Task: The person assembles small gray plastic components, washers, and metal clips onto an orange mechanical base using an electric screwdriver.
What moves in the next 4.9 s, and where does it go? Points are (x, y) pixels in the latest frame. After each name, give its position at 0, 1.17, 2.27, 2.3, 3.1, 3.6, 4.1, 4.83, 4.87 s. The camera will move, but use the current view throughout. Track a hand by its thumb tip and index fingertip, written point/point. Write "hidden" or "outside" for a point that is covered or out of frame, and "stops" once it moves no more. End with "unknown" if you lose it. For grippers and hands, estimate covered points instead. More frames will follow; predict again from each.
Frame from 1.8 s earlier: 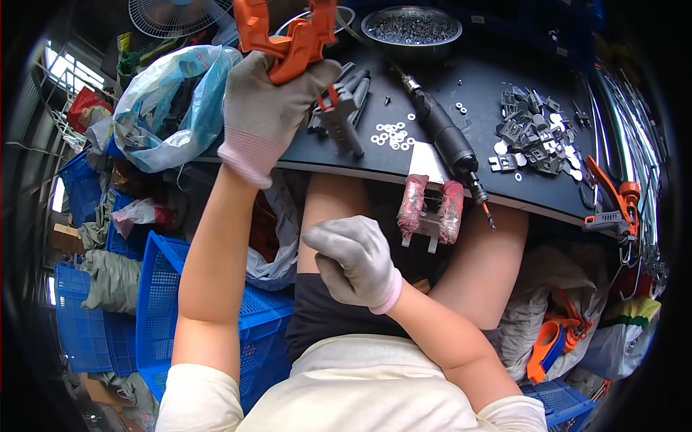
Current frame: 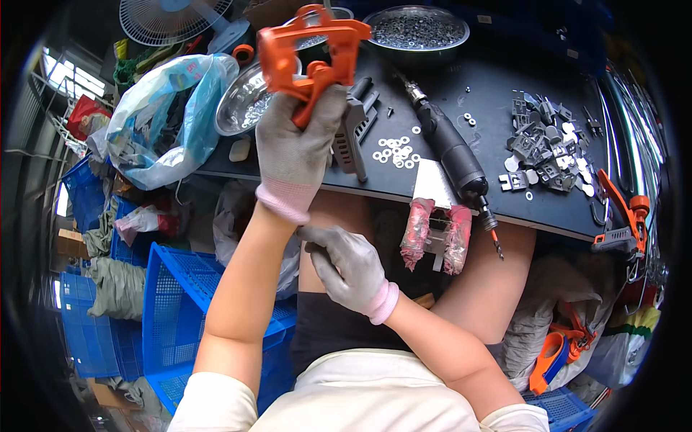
orange caulking gun frame with gray grip: (317, 76) (329, 85) (184, 317) (184, 317) (184, 317) hidden hidden hidden hidden
orange caulking gun frame: hidden hidden hidden hidden (255, 220) (189, 289) (274, 267) (225, 268) (224, 267)
left hand: (348, 107)/(320, 86) (350, 111)/(340, 104) (208, 338)/(203, 335) (207, 338)/(202, 334) (179, 333)/(178, 327) (221, 313)/(237, 277) (268, 304)/(296, 288) (216, 278)/(217, 248) (214, 278)/(213, 248)
right hand: (318, 254)/(306, 236) (316, 256)/(308, 239) (263, 239)/(266, 234) (270, 241)/(272, 235) (260, 217)/(263, 216) (286, 337)/(275, 318) (285, 311)/(283, 273) (369, 158)/(356, 125) (378, 160)/(361, 123)

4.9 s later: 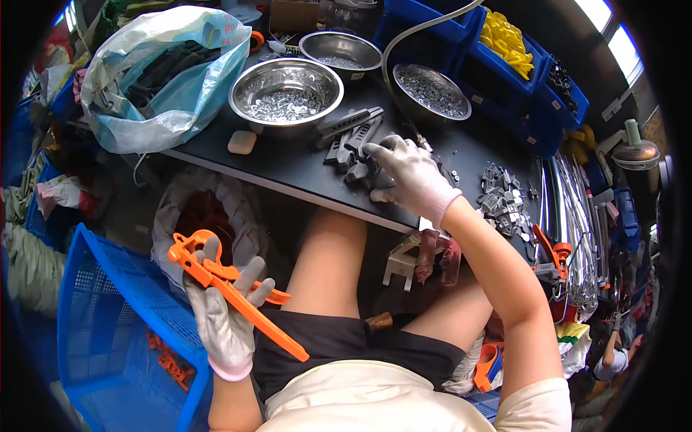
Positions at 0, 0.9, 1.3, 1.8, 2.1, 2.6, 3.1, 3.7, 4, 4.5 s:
orange caulking gun frame: (216, 275) (79, 290) (287, 240) (280, 207) (346, 174) (372, 196) (342, 188) (359, 50) (371, 52) (390, 82)
gray plastic grip sleeve: (373, 172) (360, 256) (366, 252) (363, 255) (361, 265) (364, 261) (347, 258) (381, 170) (391, 144) (379, 148)
right hand: (380, 189)/(373, 153) (367, 287)/(347, 257) (344, 279)/(354, 251) (344, 281)/(353, 257) (347, 285)/(349, 267) (357, 280)/(352, 264) (336, 264)/(331, 266) (331, 309)/(340, 284) (329, 293)/(330, 275) (321, 288)/(319, 272)

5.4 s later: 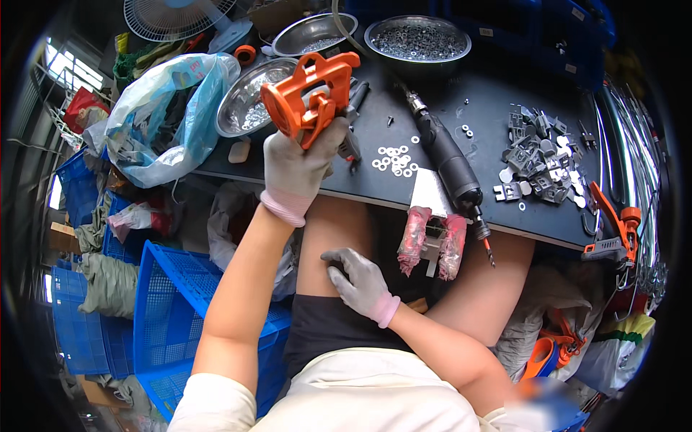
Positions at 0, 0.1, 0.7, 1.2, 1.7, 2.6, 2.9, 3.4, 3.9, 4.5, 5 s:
orange caulking gun frame: (316, 104) (322, 101) (349, 75) (363, 117) (344, 67) (144, 223) (146, 250) (227, 321) hidden hidden hidden
gray plastic grip sleeve: (347, 143) (351, 142) (344, 165) (336, 189) (345, 147) (189, 272) (181, 285) (238, 333) hidden hidden hidden
orange caulking gun frame: hidden hidden hidden hidden hidden hidden hidden hidden hidden (219, 280) (263, 270)
left hand: (338, 132)/(332, 119) (347, 120)/(341, 119) (372, 106)/(365, 89) (375, 138)/(364, 125) (362, 104)/(348, 84) (103, 282)/(131, 253) (123, 298)/(139, 280) (205, 340)/(198, 338) (176, 336)/(178, 334) (188, 295)/(213, 268) (260, 306)/(295, 268)
right hand: (335, 270)/(330, 257) (340, 266)/(336, 253) (337, 270)/(333, 259) (349, 258)/(344, 252) (340, 264)/(334, 257) (301, 277)/(292, 275) (196, 320)/(198, 304) (296, 242)/(294, 219) (285, 236)/(286, 216) (226, 310)/(199, 297) (278, 313)/(284, 285)

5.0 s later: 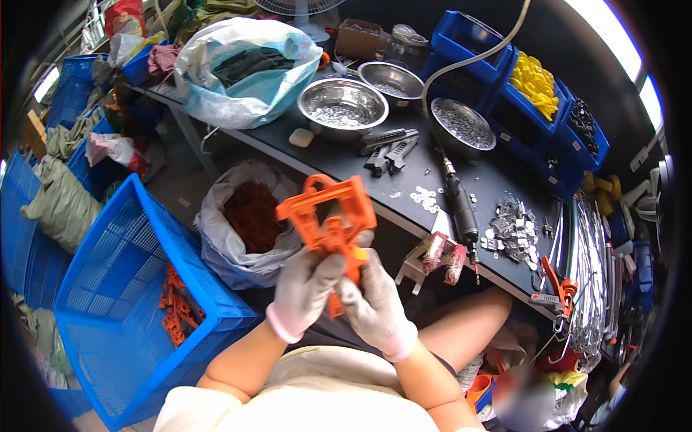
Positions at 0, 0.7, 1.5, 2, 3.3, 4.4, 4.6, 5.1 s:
orange caulking gun frame: (336, 238) (256, 217) (377, 153) (331, 163) (395, 166) (372, 84) (377, 102) (388, 112)
gray plastic grip sleeve: (387, 137) (392, 139) (421, 227) (444, 241) (420, 236) (395, 140) (390, 147) (391, 157)
gray plastic grip sleeve: (401, 152) (401, 152) (401, 152) (401, 152) (401, 152) (400, 158) (446, 107) (498, 239)
left hand: (343, 263)/(354, 246) (234, 217)/(245, 199) (370, 179)/(343, 149) (343, 165)/(342, 144) (403, 188)/(382, 157) (392, 94)/(374, 100) (388, 108)/(374, 114) (386, 118)/(388, 117)
right hand: (340, 277)/(346, 257) (410, 144)/(402, 127) (397, 250)/(394, 234) (461, 245)/(435, 228) (419, 252)/(435, 221) (399, 171)/(390, 152) (437, 115)/(440, 103) (515, 252)/(511, 235)

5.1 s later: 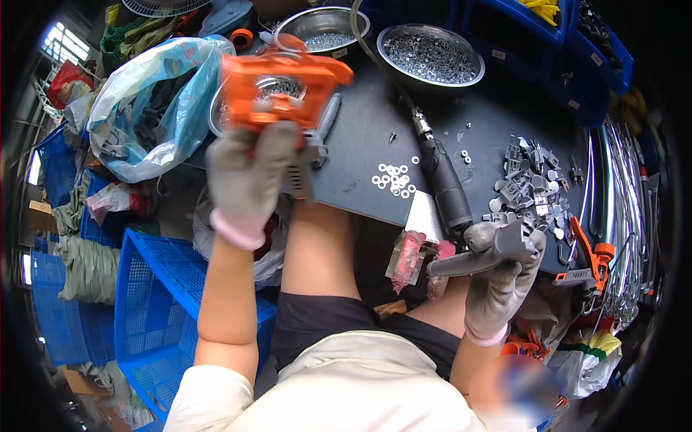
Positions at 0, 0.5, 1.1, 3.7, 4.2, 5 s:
orange caulking gun frame: (279, 106) (310, 106) (313, 109) hidden hidden hidden
gray plastic grip sleeve: (303, 167) (323, 155) (322, 150) hidden hidden hidden
gray plastic grip sleeve: (487, 254) (481, 258) (498, 274) hidden (371, 316) (322, 316)
left hand: (272, 121)/(288, 108) (325, 119)/(311, 108) (325, 128)/(303, 110) (255, 206)/(258, 204) (235, 225)/(233, 218) (258, 331)/(254, 306)
right hand: (511, 277)/(515, 231) (508, 275)/(508, 236) (519, 291)/(517, 255) (411, 337)/(416, 314) (378, 323)/(387, 306) (312, 338)/(311, 294)

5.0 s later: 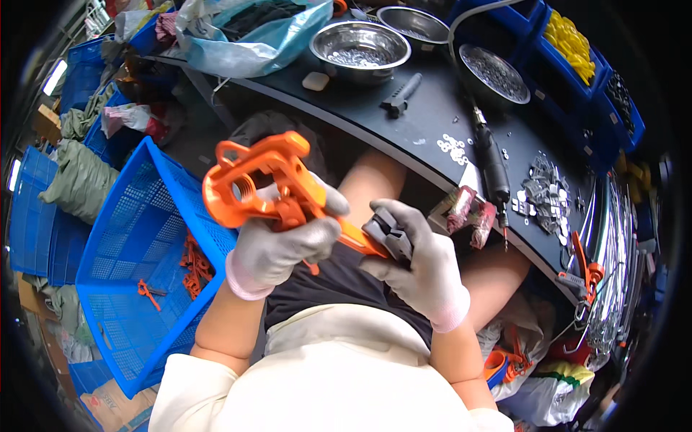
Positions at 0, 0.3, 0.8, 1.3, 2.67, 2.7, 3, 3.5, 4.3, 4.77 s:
gray plastic grip sleeve: (389, 234) (411, 250) (422, 238) (421, 234) (437, 97) (432, 109) (447, 100) (445, 116) (420, 77) (405, 95)
orange caulking gun frame: (290, 200) (246, 155) (267, 161) (271, 171) (386, 32) (415, 43) (423, 41) (458, 73) (390, 35) (375, 49)
left hand: (333, 222)/(338, 195) (280, 173)/(279, 133) (304, 179)/(293, 149) (320, 200)/(302, 168) (408, 68)/(393, 46) (417, 68)/(408, 48) (453, 71)/(431, 58) (464, 105)/(450, 93) (396, 34)/(387, 40) (372, 42)/(350, 18)
right hand: (363, 264)/(382, 210) (403, 257)/(396, 233) (381, 255)/(402, 222) (383, 243)/(410, 227) (399, 254)/(413, 235) (388, 253)/(398, 235) (390, 243)/(386, 235) (387, 242)/(382, 236) stops

